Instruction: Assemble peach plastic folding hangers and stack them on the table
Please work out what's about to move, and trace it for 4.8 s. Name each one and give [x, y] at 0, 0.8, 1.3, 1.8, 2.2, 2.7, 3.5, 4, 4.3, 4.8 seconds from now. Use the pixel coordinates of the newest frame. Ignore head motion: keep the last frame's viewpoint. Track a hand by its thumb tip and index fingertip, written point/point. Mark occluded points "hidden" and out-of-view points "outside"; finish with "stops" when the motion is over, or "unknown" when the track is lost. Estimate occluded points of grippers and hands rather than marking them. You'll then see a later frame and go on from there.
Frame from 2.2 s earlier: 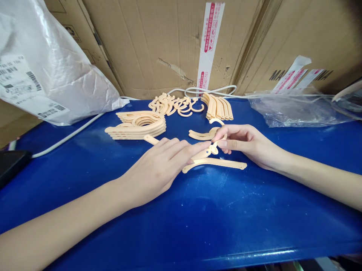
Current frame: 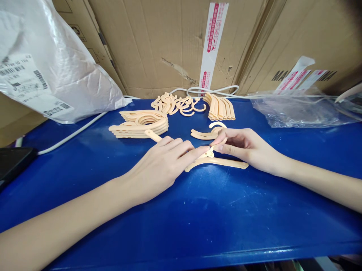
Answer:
peach plastic hanger hook: [222, 138] [224, 137] [204, 123] [203, 131] [203, 133] [201, 133] [200, 137] [202, 139] [204, 143] [205, 141]
peach plastic hanger arm: [177, 151] [173, 151] [169, 161] [173, 175] [170, 178] [170, 185] [166, 188] [166, 190] [166, 192] [168, 188]
peach plastic hanger arm: [217, 161] [217, 161] [217, 161] [217, 158] [217, 161] [226, 168] [223, 168] stops
left hand: [189, 157]/[205, 151] [193, 159]/[199, 150] [195, 155]/[189, 157] [198, 154]/[193, 161] [200, 155]/[196, 163] [202, 153]/[199, 169] [200, 155]/[209, 159] [201, 160]/[209, 160] [202, 166]/[211, 165] [203, 165]/[207, 173]
right hand: [214, 149]/[213, 151] [214, 151]/[209, 152] [216, 169]/[211, 161] [213, 162]/[208, 161] [218, 162]/[209, 163] [217, 178]/[216, 173] [212, 174]/[212, 168] [212, 178]/[221, 170] [211, 179]/[226, 172] [210, 177]/[226, 173]

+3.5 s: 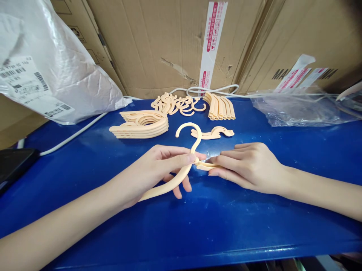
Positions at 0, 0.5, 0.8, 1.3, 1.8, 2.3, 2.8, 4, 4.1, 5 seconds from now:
peach plastic hanger hook: [199, 137] [201, 139] [204, 143] [204, 141] [206, 139] [209, 137] [210, 138] [205, 147] [205, 147] [218, 142]
peach plastic hanger arm: [166, 188] [166, 190] [166, 192] [168, 187] [171, 183] [173, 180] [175, 179] [166, 172] [167, 172] [200, 187]
peach plastic hanger arm: [223, 167] [224, 169] [224, 170] [224, 169] [224, 171] [225, 169] [225, 168] [217, 145] [216, 146] [220, 137]
left hand: [200, 155]/[208, 159] [200, 159]/[209, 160] [202, 166]/[211, 165] [202, 165]/[207, 172] [200, 160]/[208, 173] [203, 160]/[210, 169] [198, 161]/[192, 182] [200, 176]/[187, 183] [200, 177]/[189, 182] [204, 193]/[207, 182]
right hand: [211, 173]/[212, 167] [211, 178]/[221, 170] [211, 179]/[226, 172] [210, 176]/[226, 172] [210, 177]/[224, 172] [211, 175]/[223, 172] [211, 172]/[225, 173] [214, 165]/[215, 156] [215, 166]/[215, 160] [221, 150]/[221, 155]

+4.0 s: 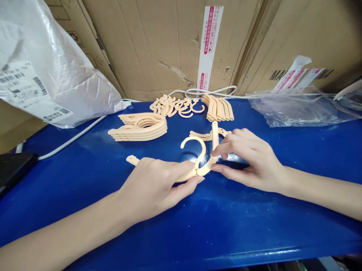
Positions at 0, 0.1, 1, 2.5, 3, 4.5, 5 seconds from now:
peach plastic hanger hook: [203, 149] [204, 149] [216, 144] [214, 138] [209, 150] [214, 144] [212, 144]
peach plastic hanger arm: [165, 175] [166, 175] [199, 190] [211, 180] [213, 176] [217, 171] [213, 163]
peach plastic hanger arm: [215, 147] [214, 148] [219, 139] [219, 131] [212, 140] [215, 131] [215, 134]
peach plastic hanger end clip: [209, 134] [209, 134] [209, 134] [209, 134] [199, 156] [194, 152] [191, 151]
peach plastic hanger end clip: [208, 139] [208, 139] [208, 139] [208, 139] [206, 165] [207, 161] [203, 153]
left hand: [198, 179]/[186, 185] [199, 180]/[188, 185] [203, 196]/[206, 184] [195, 185]/[187, 187] [196, 178]/[201, 162] [202, 187]/[204, 156] [183, 162]/[194, 156]
right hand: [213, 167]/[213, 158] [213, 168]/[214, 162] [219, 152]/[219, 157] [223, 141]/[213, 142] [220, 150]/[211, 156] [221, 139]/[216, 144] [222, 141]/[216, 146]

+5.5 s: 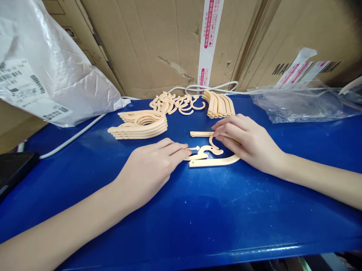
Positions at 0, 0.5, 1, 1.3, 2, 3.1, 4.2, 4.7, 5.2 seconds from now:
peach plastic hanger hook: [212, 141] [211, 140] [208, 134] [224, 117] [253, 116] [236, 134] [217, 136] [220, 138] [218, 139]
peach plastic hanger arm: [215, 162] [215, 160] [218, 158] [228, 152] [235, 163] [243, 178] [224, 160] [225, 163] [228, 171]
peach plastic hanger arm: [214, 134] [215, 133] [211, 127] [225, 114] [300, 142] [253, 119] [222, 126] [224, 129] [222, 130]
peach plastic hanger end clip: [188, 150] [188, 150] [190, 152] [190, 154] [178, 151] [180, 158] [182, 144] [178, 152] [189, 173]
left hand: [177, 156]/[191, 154] [180, 157]/[190, 155] [191, 163]/[192, 158] [192, 161]/[190, 159] [180, 144]/[183, 149] [195, 157]/[170, 170] [179, 143]/[183, 139] [188, 150]/[169, 168] [195, 174]/[195, 179]
right hand: [220, 138]/[215, 138] [214, 171]/[213, 158] [217, 165]/[217, 159] [225, 157]/[222, 155] [221, 181]/[231, 165] [234, 195]/[242, 180] [215, 170]/[215, 161] [217, 172]/[215, 163] [220, 180]/[209, 167]

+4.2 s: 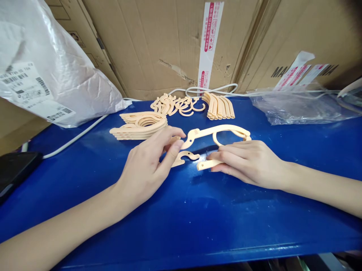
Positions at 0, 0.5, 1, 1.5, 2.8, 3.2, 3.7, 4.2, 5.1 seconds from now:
peach plastic hanger arm: [223, 160] [224, 164] [226, 171] [225, 170] stops
peach plastic hanger end clip: [182, 145] [178, 153] [189, 173] [189, 174] [189, 179] [189, 182] [186, 180] [190, 174] [188, 178]
left hand: [179, 144]/[183, 140] [188, 151]/[169, 168] [194, 174]/[195, 179] [194, 174]/[191, 182] [201, 184]/[191, 178] [203, 181]/[189, 175] [200, 179]/[190, 175] [199, 176]/[192, 175] [200, 180]/[190, 173]
right hand: [214, 170]/[214, 162] [216, 172]/[214, 163] [219, 180]/[208, 167] [216, 178]/[206, 163] [213, 178]/[211, 165] [215, 181]/[211, 167] [216, 178]/[213, 165] [215, 178]/[211, 164] [214, 178]/[209, 165]

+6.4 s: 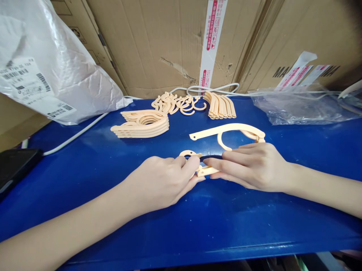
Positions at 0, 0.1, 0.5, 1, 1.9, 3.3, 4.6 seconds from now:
peach plastic hanger hook: [219, 139] [219, 138] [219, 138] [218, 140] [216, 142] [218, 140] [210, 145]
peach plastic hanger arm: [225, 168] [226, 167] [225, 165] [223, 165] [222, 166] [227, 169] [216, 160]
peach plastic hanger arm: [225, 128] [225, 127] [226, 129] [224, 132] [222, 135] [225, 129] [216, 131]
left hand: [203, 174]/[192, 167] [201, 173]/[192, 166] [201, 170]/[188, 168] [198, 170]/[186, 167] [199, 170]/[187, 170] [200, 169]/[190, 175] [192, 163]/[185, 168]
right hand: [216, 175]/[209, 160] [216, 175]/[209, 159] [214, 173]/[209, 161] [213, 171]/[205, 161] [211, 173]/[205, 164] [210, 174]/[203, 161] [227, 137]/[226, 116]

